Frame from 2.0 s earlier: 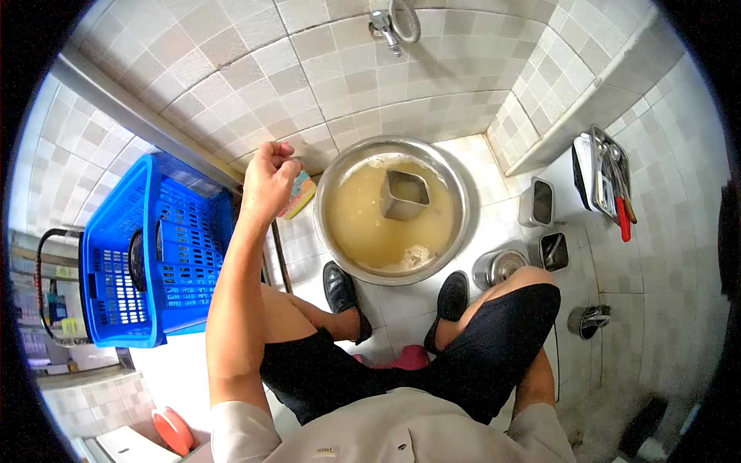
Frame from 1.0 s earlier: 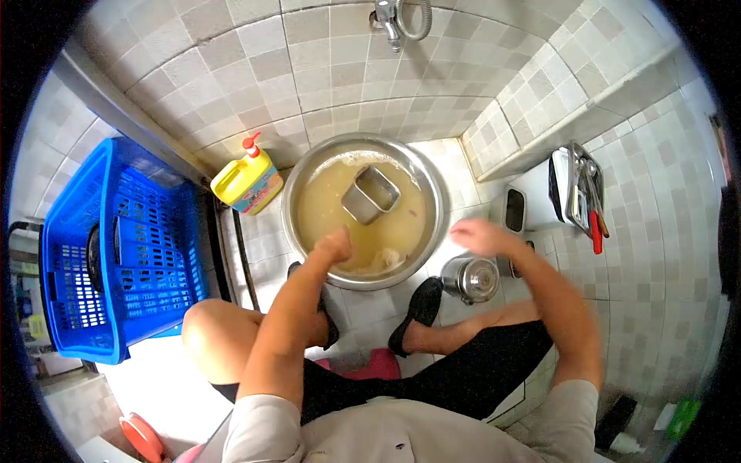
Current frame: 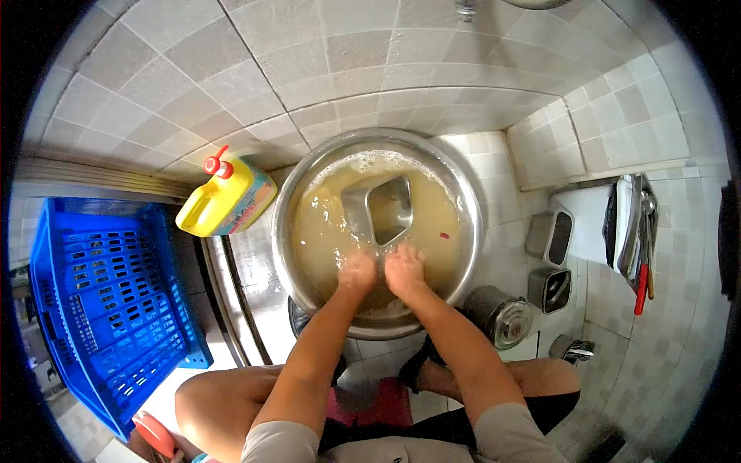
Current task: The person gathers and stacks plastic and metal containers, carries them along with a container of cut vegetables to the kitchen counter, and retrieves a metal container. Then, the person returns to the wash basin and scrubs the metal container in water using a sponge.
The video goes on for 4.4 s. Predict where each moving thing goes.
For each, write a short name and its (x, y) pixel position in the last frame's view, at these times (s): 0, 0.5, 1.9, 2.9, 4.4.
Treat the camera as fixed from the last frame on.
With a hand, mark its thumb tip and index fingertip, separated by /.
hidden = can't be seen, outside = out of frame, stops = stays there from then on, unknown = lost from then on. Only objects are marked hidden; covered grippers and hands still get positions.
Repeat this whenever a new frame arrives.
square stainless steel container: (379, 210) (381, 204) (404, 229) (378, 246) (388, 233)
yellow and silver scrub sponge: hidden (418, 263) hidden (364, 274) hidden
left hand: (367, 272)/(366, 259) (371, 225)/(345, 213) (372, 245)/(369, 241) (345, 242)/(365, 237) (362, 238)/(368, 241)
right hand: (394, 258)/(395, 253) (420, 257)/(416, 252) (409, 255)/(410, 236) (350, 289)/(351, 265) (376, 248)/(372, 255)

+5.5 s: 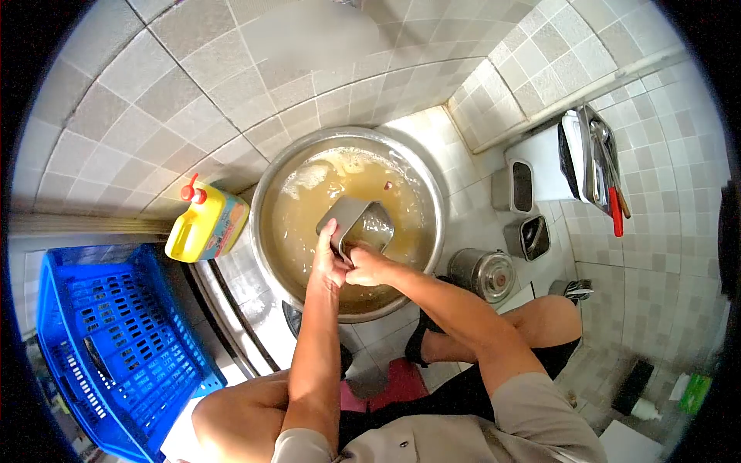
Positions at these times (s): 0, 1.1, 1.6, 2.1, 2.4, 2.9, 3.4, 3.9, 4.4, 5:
square stainless steel container: (357, 227) (358, 225) (345, 225) (377, 237) (387, 250) (378, 246) (375, 261) (382, 256) (363, 238) (347, 244)
yellow and silver scrub sponge: hidden (363, 243) (345, 265) hidden hidden hidden hidden hidden hidden hidden
left hand: (333, 221)/(349, 221) (332, 215)/(349, 211) (316, 217)/(337, 212) (327, 244)/(358, 223) (340, 254)/(375, 234) (327, 253)/(358, 230) (341, 255)/(373, 242) (340, 256)/(374, 241) (313, 244)/(351, 238) (305, 252)/(333, 227)
right hand: (348, 273)/(343, 257) (378, 246)/(364, 219) (361, 301)/(354, 256) (388, 231)/(361, 234) (357, 233)/(338, 251) (334, 300)/(335, 285) (357, 332)/(374, 264) (377, 315)/(350, 272) (339, 276)/(325, 264) (320, 311)/(316, 270)

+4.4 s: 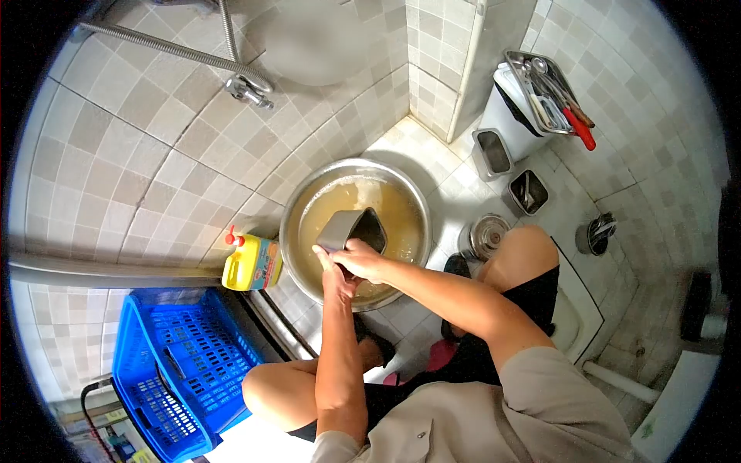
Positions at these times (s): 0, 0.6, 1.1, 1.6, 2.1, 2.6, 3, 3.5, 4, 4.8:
square stainless steel container: (352, 235) (330, 237) (340, 239) (327, 243) (345, 242) (330, 228) (337, 232) (320, 245) (326, 232) (360, 254)
yellow and silver scrub sponge: hidden hidden hidden (344, 258) (371, 245) (354, 217) (377, 247) (361, 228) (349, 229) (347, 223)
left hand: (313, 246)/(348, 239) (300, 248)/(320, 230) (308, 240)/(332, 229) (295, 245)/(323, 231) (314, 243)/(341, 232) (309, 248)/(334, 237) (308, 244)/(322, 232) (310, 252)/(313, 245) (329, 238)/(330, 231) (357, 265)/(359, 251)
right hand: (330, 260)/(323, 257) (320, 286)/(317, 262) (367, 267)/(350, 238) (362, 276)/(347, 259) (365, 281)/(356, 262) (345, 225)/(345, 225) (368, 219)/(362, 223) (364, 220)/(360, 219) (342, 223)/(334, 226) (342, 219)/(349, 229)

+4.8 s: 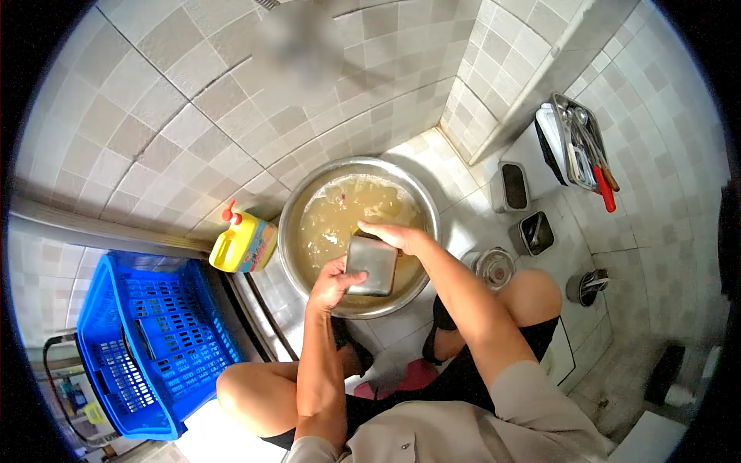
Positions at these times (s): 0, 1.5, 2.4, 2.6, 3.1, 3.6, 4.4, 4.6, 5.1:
square stainless steel container: (370, 265) (357, 268) (322, 235) (350, 254) (329, 244) (329, 228) (348, 249) (351, 266) (335, 239)
yellow and silver scrub sponge: (360, 228) (338, 248) (325, 244) (325, 239) (398, 249) (339, 245) (385, 247) hidden hidden
left hand: (366, 276)/(370, 261) (323, 246)/(340, 251) (290, 258)/(305, 248) (306, 250)/(323, 243) (294, 251)/(305, 238) (314, 255)/(329, 239) (328, 246)/(338, 239) (324, 244)/(339, 244) (314, 241)/(321, 231)
right hand: (358, 223)/(359, 233) (339, 243)/(341, 241) (331, 262)/(325, 242) (329, 247)/(326, 231) (400, 239)/(406, 240) (334, 245)/(341, 242) (377, 225)/(366, 230) (369, 238)/(363, 241) (371, 223)/(358, 223)

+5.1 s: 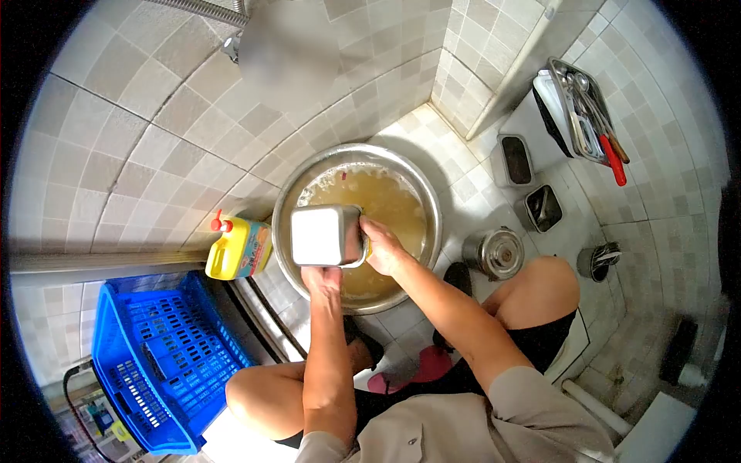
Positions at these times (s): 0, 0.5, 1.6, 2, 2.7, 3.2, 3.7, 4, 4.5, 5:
square stainless steel container: (328, 236) (348, 234) (326, 249) (330, 242) (341, 231) (334, 237) (350, 259) (349, 245) (329, 238) (342, 235)
yellow and silver scrub sponge: hidden hidden (388, 238) (324, 247) (373, 246) (359, 224) (341, 224) (351, 236) (368, 255) (381, 273)
left hand: (306, 241)/(313, 229) (321, 243)/(334, 237) (295, 252)/(309, 238) (291, 242)/(320, 228) (307, 239)/(320, 228) (321, 245)/(338, 236) (332, 240)/(347, 244) (326, 241)/(340, 239) (352, 246)/(350, 248) (366, 262)/(368, 254)
right hand: (363, 216)/(350, 217) (379, 201)/(368, 206) (390, 224)/(386, 225) (328, 275)/(325, 249) (379, 209)/(351, 218) (342, 232)/(369, 214) (341, 224)/(338, 214) (375, 216)/(370, 224) (362, 245)/(360, 244) (359, 245)/(371, 257)

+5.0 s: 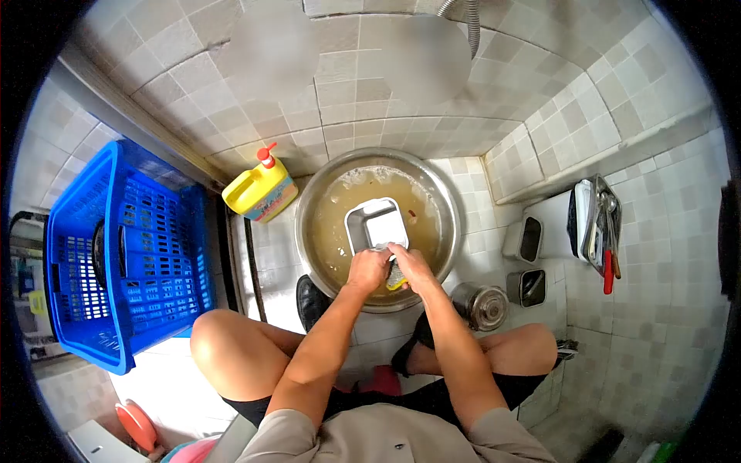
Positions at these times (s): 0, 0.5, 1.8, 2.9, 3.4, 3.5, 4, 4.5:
square stainless steel container: (376, 228) (384, 230) (360, 237) (388, 225) (376, 214) (385, 208) (373, 200) (391, 228)
yellow and silver scrub sponge: (396, 277) (396, 271) (404, 270) (399, 269) (391, 263) (394, 258) (408, 219) (395, 228)
left hand: (385, 262)/(389, 255) (369, 244)/(349, 226) (350, 233)/(342, 213) (374, 205)/(360, 182) (367, 230)/(337, 183) (373, 232)/(353, 180) (365, 211)/(344, 164) (381, 222)/(362, 196)
right hand: (391, 244)/(391, 259) (401, 245)/(395, 253) (407, 258)/(412, 251) (400, 239)/(395, 240) (388, 245)/(386, 246) (394, 239)/(394, 239) (416, 215)/(412, 207) (359, 260)/(354, 251)

